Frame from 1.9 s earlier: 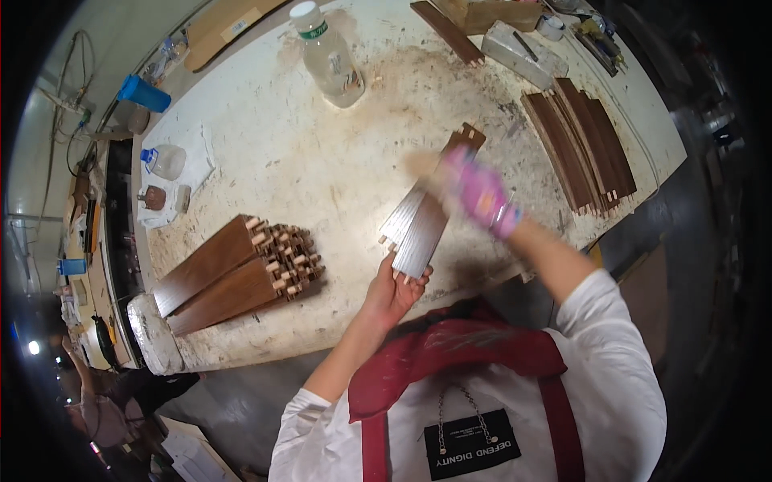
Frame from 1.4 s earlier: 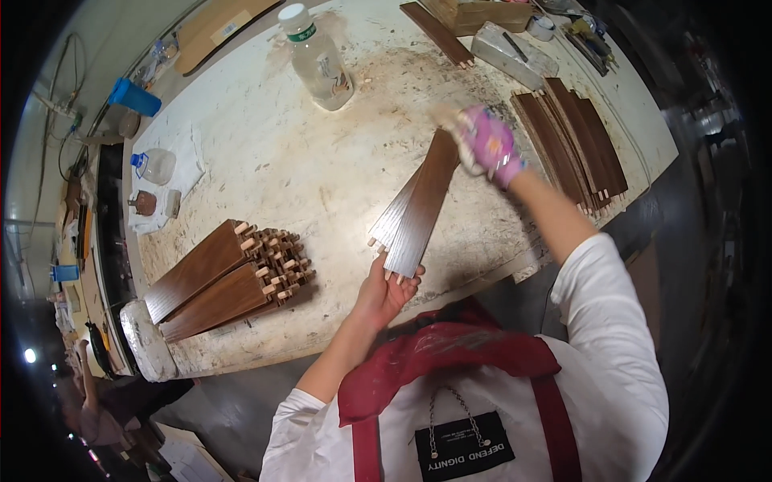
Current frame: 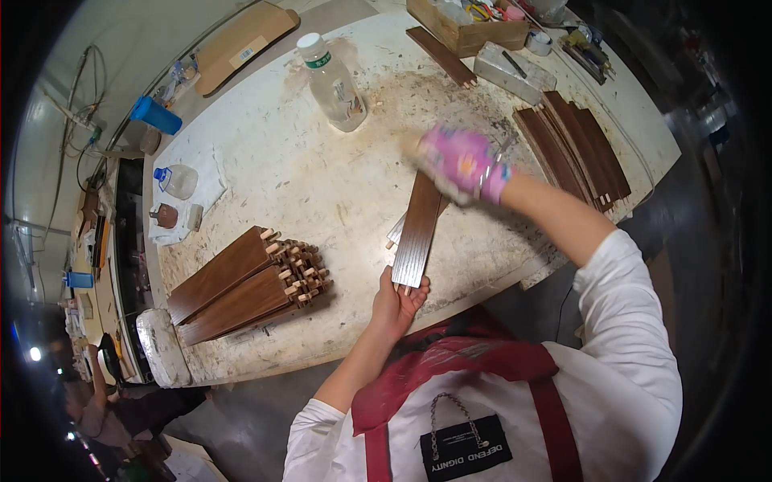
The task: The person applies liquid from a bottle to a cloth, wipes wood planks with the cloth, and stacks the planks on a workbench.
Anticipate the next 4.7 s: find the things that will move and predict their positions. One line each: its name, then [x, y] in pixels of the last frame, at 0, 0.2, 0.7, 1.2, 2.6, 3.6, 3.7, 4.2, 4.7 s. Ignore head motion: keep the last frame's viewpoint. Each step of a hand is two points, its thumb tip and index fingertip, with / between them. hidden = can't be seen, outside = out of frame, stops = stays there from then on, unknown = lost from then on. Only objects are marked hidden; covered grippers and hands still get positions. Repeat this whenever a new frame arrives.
stained cream cloth: [429, 164] [464, 148] [496, 159] [501, 167] [465, 246] [460, 231] [465, 233] [520, 184] [404, 211]
brown wood plank with dowels: [419, 225] [431, 222] [433, 231] [438, 201] [426, 267] [223, 308] stops
brown wood plank with dowels: [402, 224] [402, 224] [402, 224] [402, 224] [402, 224] [402, 224] [402, 224] [402, 224] [454, 177]
left hand: [393, 267]/[419, 267] [393, 277]/[422, 279] [405, 264]/[381, 245] [436, 238]/[412, 211] [420, 253]/[402, 220] [215, 338]/[170, 330] [224, 333]/[168, 312] [407, 278]/[381, 236] [417, 233]/[395, 212]
right hand: [431, 142]/[437, 158] [443, 145]/[452, 150] [494, 144]/[500, 139] [503, 150]/[504, 147] [449, 269]/[450, 211] [465, 232]/[469, 208] [468, 231]/[474, 208] [525, 172]/[528, 159] [427, 197]/[432, 192]

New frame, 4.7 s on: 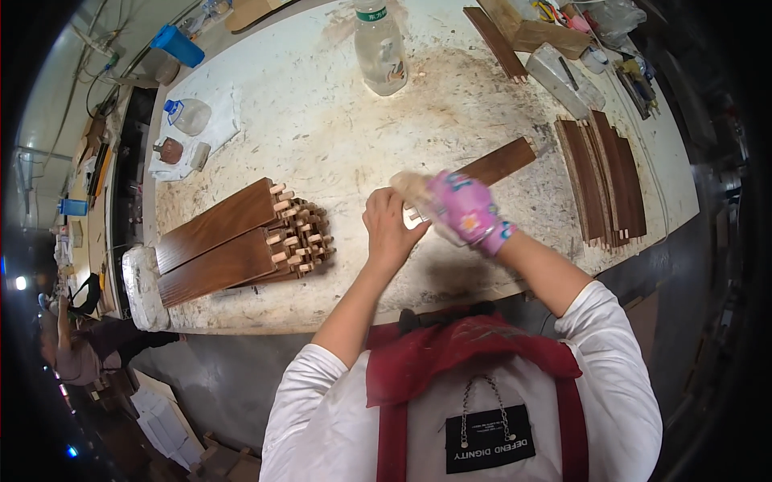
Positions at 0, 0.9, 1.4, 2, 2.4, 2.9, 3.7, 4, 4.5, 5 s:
stained cream cloth: [417, 195] [489, 168] [530, 147] [531, 24] [352, 8] [514, 107] [508, 126] [507, 100] [502, 76] [463, 154]
clear bottle with white cap and green label: [380, 48] [380, 48] [380, 48] [376, 46] [380, 44] [467, 69] [466, 64] [451, 63] [389, 35] [395, 43]
brown wood plank with dowels: [478, 172] [472, 184] [473, 178] [473, 182] [473, 182] [473, 182] [473, 182] [473, 182] [473, 182] [450, 197]
left hand: [426, 220]/[408, 194] [432, 221]/[421, 188] [435, 229]/[423, 192] [401, 92]/[349, 83] [410, 64]/[359, 46] [444, 99]/[457, 56] [429, 78]/[461, 60] [416, 83]/[439, 50] [400, 57]/[356, 35] [436, 232]/[419, 199]
right hand: [445, 186]/[449, 182] [499, 164]/[501, 172] [530, 143]/[537, 137] [548, 6]/outside [373, 15]/outside [532, 89]/[515, 82] [530, 116]/[507, 110] [527, 86]/[506, 84] [532, 64]/[502, 62] [499, 164]/[497, 155]

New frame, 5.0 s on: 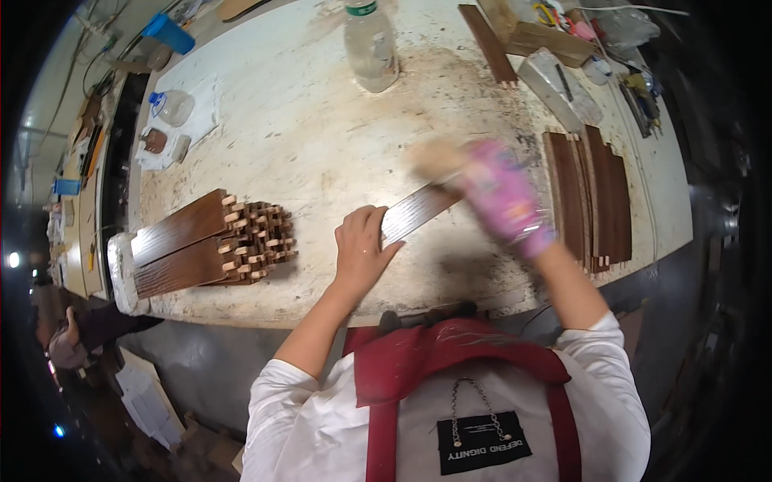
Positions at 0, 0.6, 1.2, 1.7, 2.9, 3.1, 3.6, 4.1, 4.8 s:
stained cream cloth: [439, 163] [494, 148] [523, 148] [430, 168] [387, 203] [423, 170] [404, 170] [379, 217] [493, 186]
brown wood plank with dowels: [422, 206] [439, 198] [429, 195] [411, 208] [423, 200] [419, 207] [421, 204] [422, 196] [429, 197]
left hand: [404, 240]/[390, 205] [403, 237]/[391, 205] [386, 226]/[398, 232] [366, 236]/[389, 253] [366, 235]/[393, 250] [370, 234]/[397, 251] [365, 235]/[391, 249] [357, 229]/[389, 248] [427, 220]/[413, 189]
right hand: [476, 178]/[477, 167] [493, 158]/[501, 150] [526, 155]/[532, 153] [436, 188]/[438, 181] [394, 198]/[394, 203] [419, 177]/[417, 190] [418, 187]/[427, 187] [412, 216]/[418, 194] [499, 182]/[507, 170]

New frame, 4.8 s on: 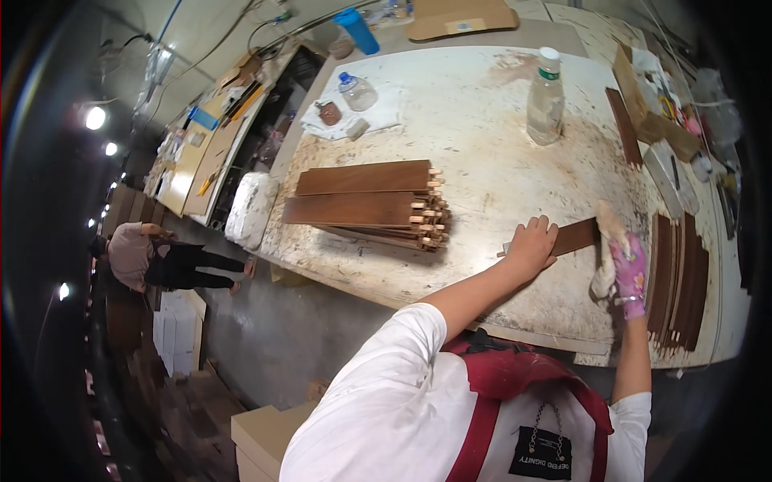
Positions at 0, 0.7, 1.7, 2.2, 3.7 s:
stained cream cloth: [607, 247] [618, 248] [646, 370] [647, 305] [627, 235]
brown wood plank with dowels: [558, 241] [365, 169] stops
brown wood plank with dowels: hidden hidden [659, 292] [581, 250] [562, 251]
left hand: [551, 261]/[548, 231] [322, 193]/[327, 156] [670, 245]/[681, 252] [565, 267]/[569, 236] [520, 279]/[519, 248]
right hand: [612, 244]/[619, 236] [625, 243]/[631, 232] [648, 375]/[654, 369] [659, 305]/[668, 291] [626, 228]/[633, 226]

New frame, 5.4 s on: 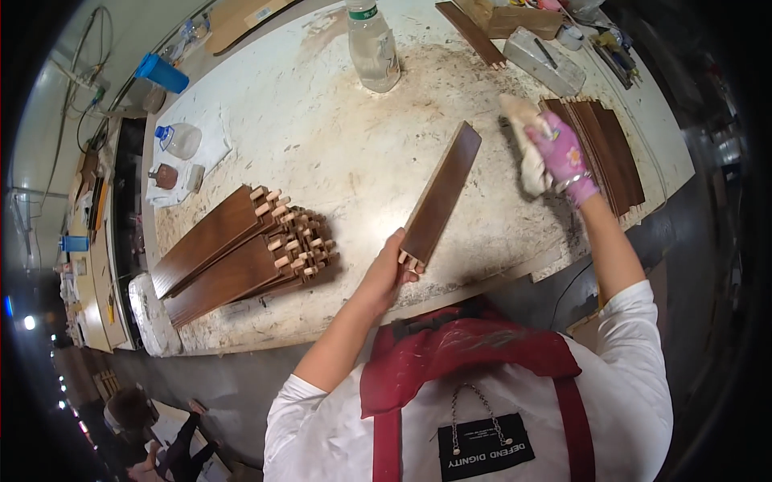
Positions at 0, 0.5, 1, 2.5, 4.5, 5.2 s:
stained cream cloth: [526, 139] [436, 155] [431, 176] [481, 183] [565, 249] [572, 252]
brown wood plank with dowels: [442, 195] [416, 218] [418, 216] [217, 281] [208, 273] [208, 273]
left hand: [405, 230]/[420, 236] [382, 246]/[402, 262] [375, 252]/[391, 270] [145, 292]/[158, 285] [520, 188]/[531, 158] [524, 130]/[550, 100]
right hand: [525, 137]/[531, 124] [445, 154]/[451, 167] [454, 164]/[461, 164] [484, 174]/[489, 169] [575, 247]/[573, 240] [581, 241]/[577, 230]

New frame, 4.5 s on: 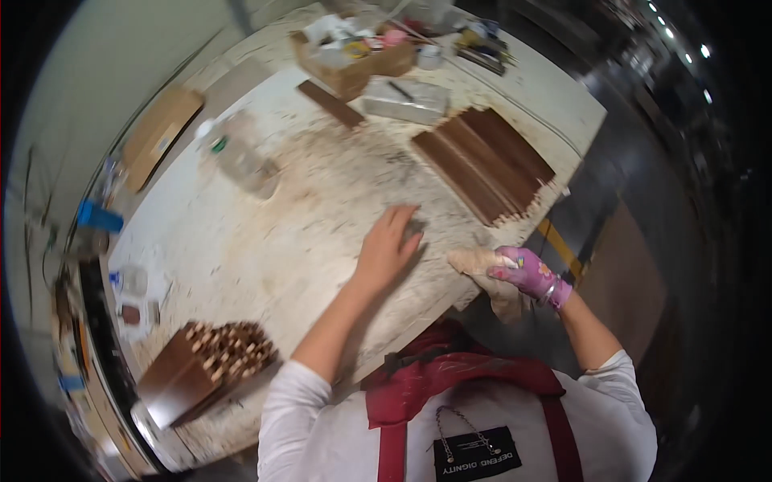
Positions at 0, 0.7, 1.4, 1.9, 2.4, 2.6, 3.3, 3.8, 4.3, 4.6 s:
stained cream cloth: [485, 272] [502, 267] [513, 263] [350, 242] [342, 252] [386, 188] [323, 255] [410, 194] [357, 211] [332, 253]
brown wood plank with dowels: hidden [475, 182] [411, 221] [353, 252] [356, 256] [361, 251] [343, 255] [349, 241] [331, 275] [330, 281]
brown wood plank with dowels: hidden hidden [477, 189] [350, 240] [328, 255] [321, 272] [373, 253] [392, 246] [316, 247] [316, 247]
left hand: [416, 239]/[416, 209] [420, 173]/[437, 133] [375, 254]/[352, 238] [356, 301]/[324, 285] [358, 304]/[329, 292] [361, 300]/[334, 288] [343, 308]/[316, 300] [334, 299]/[312, 278] [312, 318]/[339, 320] [310, 324]/[341, 322]
right hand: [492, 268]/[492, 260] [507, 254]/[501, 244] [517, 255]/[513, 236] [372, 248]/[371, 223] [354, 240]/[358, 228] [386, 204]/[383, 201] [336, 233]/[348, 235] [404, 185]/[404, 174] [350, 209]/[345, 207] [341, 241]/[339, 218]

